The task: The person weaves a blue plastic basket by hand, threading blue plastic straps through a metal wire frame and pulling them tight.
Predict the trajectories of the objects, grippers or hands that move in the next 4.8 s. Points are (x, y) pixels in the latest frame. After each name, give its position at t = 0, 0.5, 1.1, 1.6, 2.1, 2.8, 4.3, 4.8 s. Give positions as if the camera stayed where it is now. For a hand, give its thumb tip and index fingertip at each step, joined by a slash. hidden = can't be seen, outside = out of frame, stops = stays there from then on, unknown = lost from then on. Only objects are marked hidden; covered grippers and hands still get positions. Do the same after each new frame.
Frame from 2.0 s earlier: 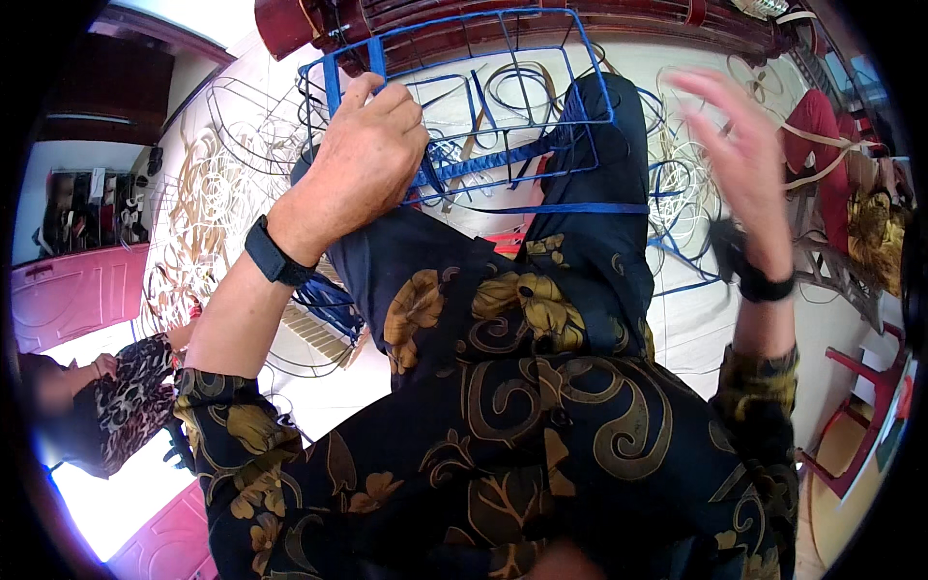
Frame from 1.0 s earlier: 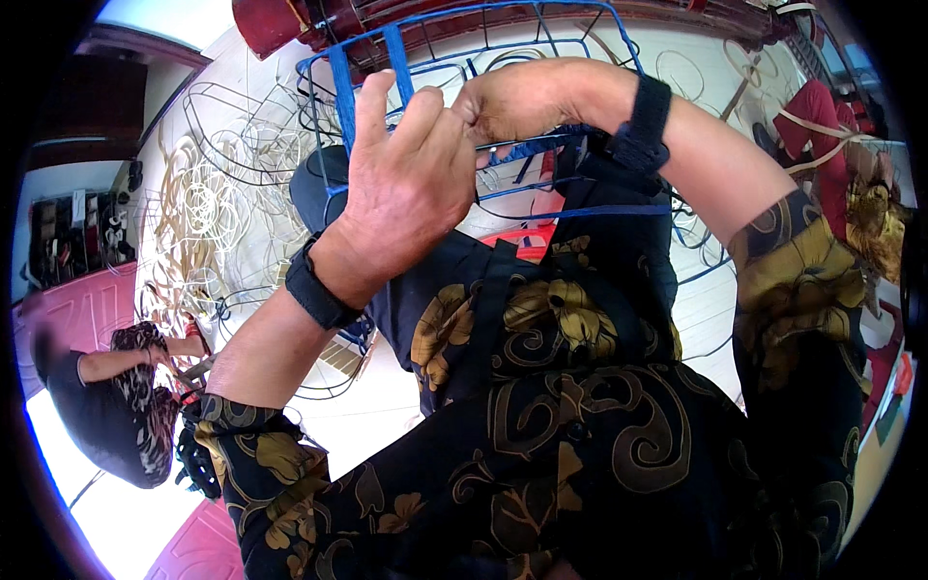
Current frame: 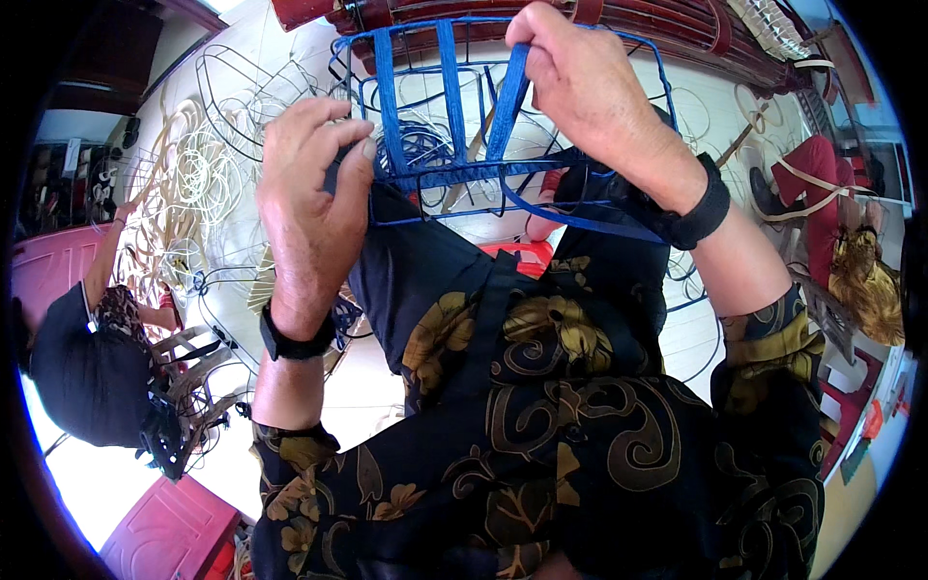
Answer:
long blue plastic strap: (510, 101) (520, 77) (536, 87) (511, 130) (519, 138) (525, 157) (533, 175) (520, 181)
left hand: (358, 144)/(361, 125) (453, 156)/(464, 134) (466, 167)/(466, 159) (478, 171)/(473, 164) (471, 204)/(468, 187) (473, 175)/(496, 164) (480, 158)/(519, 222) (474, 160)/(516, 207)
right hand: (530, 52)/(526, 53) outside (592, 27)/(574, 20) (537, 130)/(515, 107) (504, 128)/(523, 123) (525, 150)/(542, 142) (552, 179)/(551, 156) (549, 186)/(533, 163)

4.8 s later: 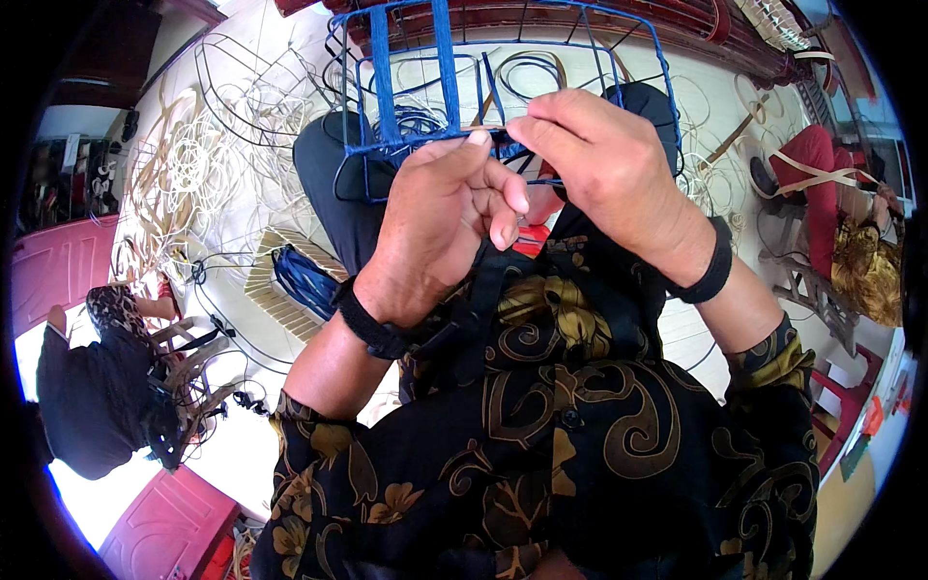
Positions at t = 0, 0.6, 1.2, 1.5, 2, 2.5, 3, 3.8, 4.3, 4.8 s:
long blue plastic strap: (513, 148) (521, 133) (523, 129) (529, 130) (512, 137) (509, 137) (512, 135) (510, 130) (509, 124) (517, 131)
left hand: (468, 130)/(509, 175) (493, 150)/(515, 162) (504, 141)/(515, 152) (484, 139)/(508, 150) (472, 141)/(492, 146) (470, 144)/(487, 148) (474, 143)/(476, 147) (460, 150)/(473, 121) (468, 142)/(479, 117) (471, 140)/(476, 125)
right hand: (542, 153)/(526, 129) (506, 105)/(497, 94) (508, 103)/(499, 88) (522, 109)/(514, 97) (558, 150)/(540, 138) (552, 156)/(547, 142) (559, 139)/(554, 131) (548, 136)/(541, 126) (546, 145)/(551, 134) (503, 91)/(508, 83)

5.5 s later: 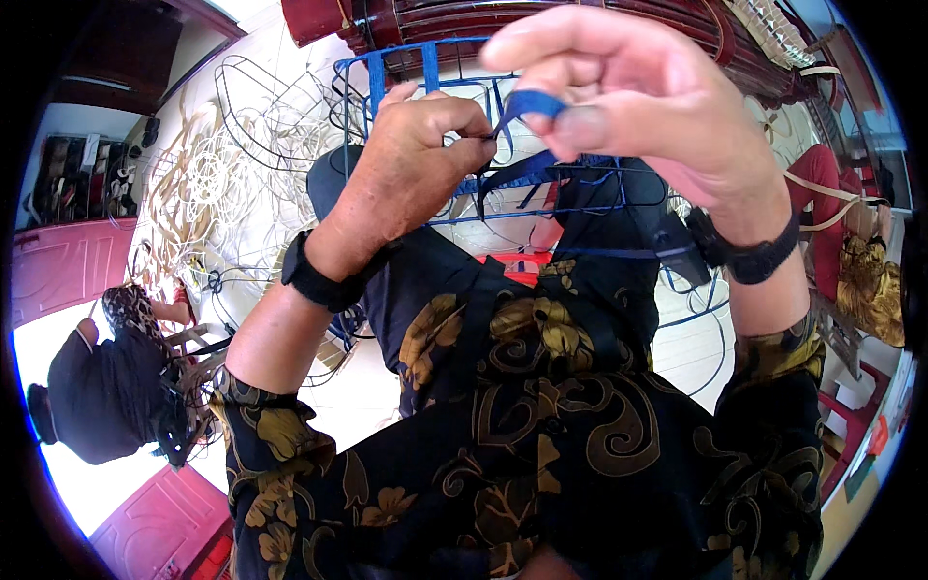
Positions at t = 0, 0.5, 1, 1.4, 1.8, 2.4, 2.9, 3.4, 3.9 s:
blue wire basket frame: (496, 128) (480, 129) (495, 128) (482, 126) (473, 127) (473, 129) (471, 124) (475, 130) (482, 128)
long blue plastic strap: (529, 106) (633, 61) (647, 32) (598, 57) (569, 43) (594, 31) (595, 35) (594, 58) (590, 68)
left hand: (490, 147)/(481, 145) (492, 124)/(467, 132) (461, 34)/(446, 52) (468, 34)/(457, 42) (467, 35)/(459, 42) (442, 45)/(446, 56) (447, 48)/(444, 59) (438, 50)/(445, 58) (433, 45)/(442, 53)

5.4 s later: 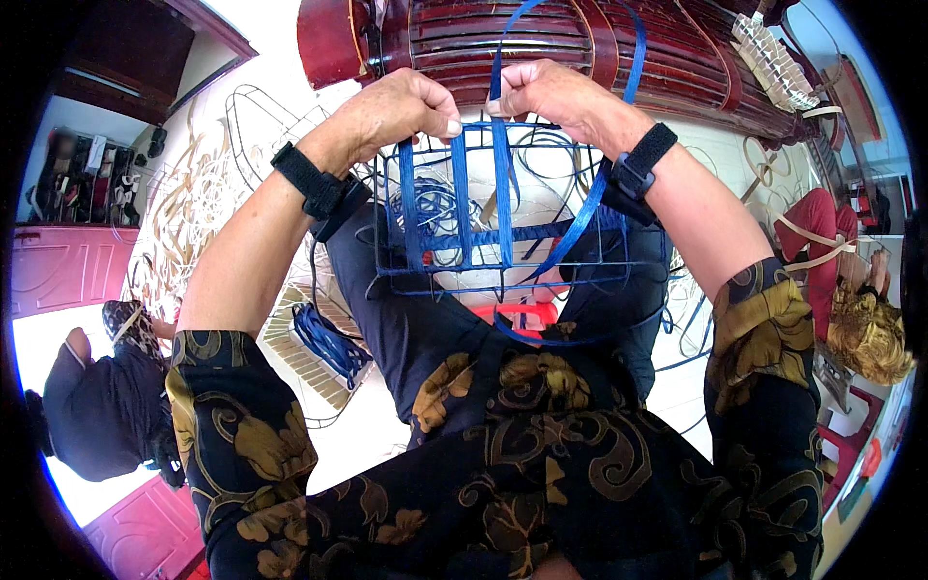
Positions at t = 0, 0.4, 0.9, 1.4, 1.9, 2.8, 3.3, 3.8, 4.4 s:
long blue plastic strap: (615, 152) (613, 147) (614, 145) (604, 146) (609, 119) (618, 112) (612, 129) (601, 150) (592, 162)
left hand: (456, 128)/(456, 132) (466, 127)/(464, 136) (462, 131)/(466, 141) (443, 133)/(450, 148) (444, 105)/(453, 119) (456, 115)/(457, 133) (458, 124)/(455, 136) (453, 116)/(458, 117) (484, 115)/(478, 112)
right hand: (484, 111)/(506, 113) (483, 111)/(506, 112) (480, 107)/(502, 111) (473, 111)/(492, 113) (470, 110)/(481, 113) (479, 109)/(495, 112) (477, 108)/(490, 112) stops

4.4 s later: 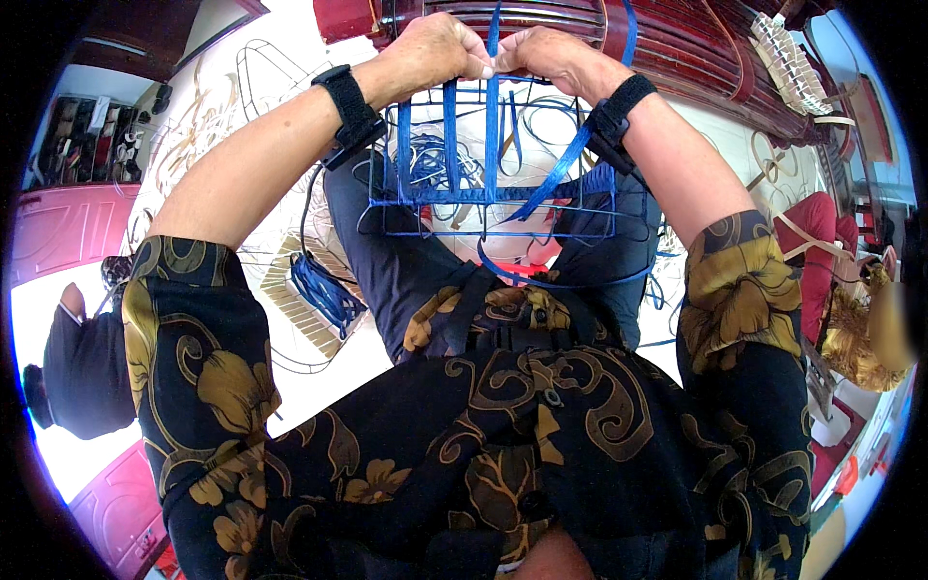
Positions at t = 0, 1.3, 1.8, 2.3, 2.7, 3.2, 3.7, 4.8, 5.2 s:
long blue plastic strap: (590, 128) (576, 138) (573, 111) (603, 147) (600, 145) (552, 83) (531, 95) (510, 156) (506, 168)
left hand: (488, 75)/(483, 72) (473, 64)/(486, 75) (472, 70)/(485, 74) (478, 65)/(489, 72) (477, 69)/(486, 75) (498, 78)/(490, 84) (501, 76)/(496, 85) (481, 68)/(470, 59) (466, 232)/(472, 234)
right hand: (487, 64)/(492, 73) (509, 51)/(500, 55) (520, 206)/(514, 186) (503, 206)/(489, 192) (498, 204)/(493, 196) (534, 152)/(532, 139) (485, 140)/(481, 136) (508, 196)/(518, 205) (502, 198)/(513, 216)

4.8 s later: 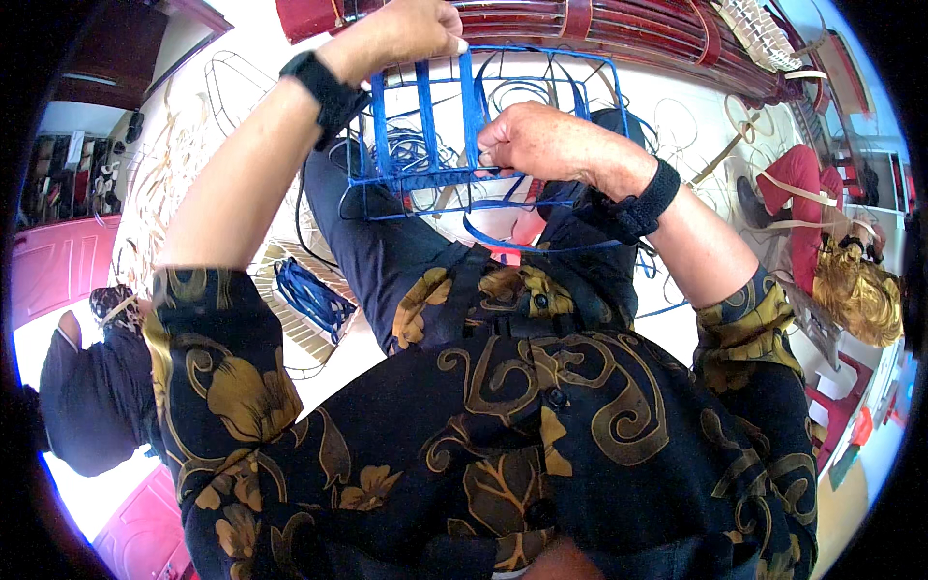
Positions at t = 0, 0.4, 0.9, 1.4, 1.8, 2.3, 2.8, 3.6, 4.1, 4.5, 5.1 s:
long blue plastic strap: (486, 123) (483, 134) (489, 151) (487, 156) (480, 138) (481, 137) (464, 155) (469, 150) (461, 154) (464, 165) (464, 171)
left hand: (450, 42)/(438, 35) (448, 198)/(454, 203) (468, 197)/(486, 192) (459, 175)/(472, 169) (452, 150)/(467, 160) (451, 143)/(462, 153) (449, 156)/(456, 172) (444, 158)/(450, 173) (439, 177)/(442, 170) (457, 195)/(458, 169) (461, 190)/(472, 195)
right hand: (487, 162)/(499, 172) (482, 165)/(495, 181) (480, 166)/(489, 182) (491, 166)/(482, 180) (492, 171)/(485, 188) (475, 174)/(484, 194) (485, 167)/(484, 169) (489, 199)/(488, 171) (447, 145)/(457, 137) (455, 151)/(472, 146) (459, 155)/(456, 149)

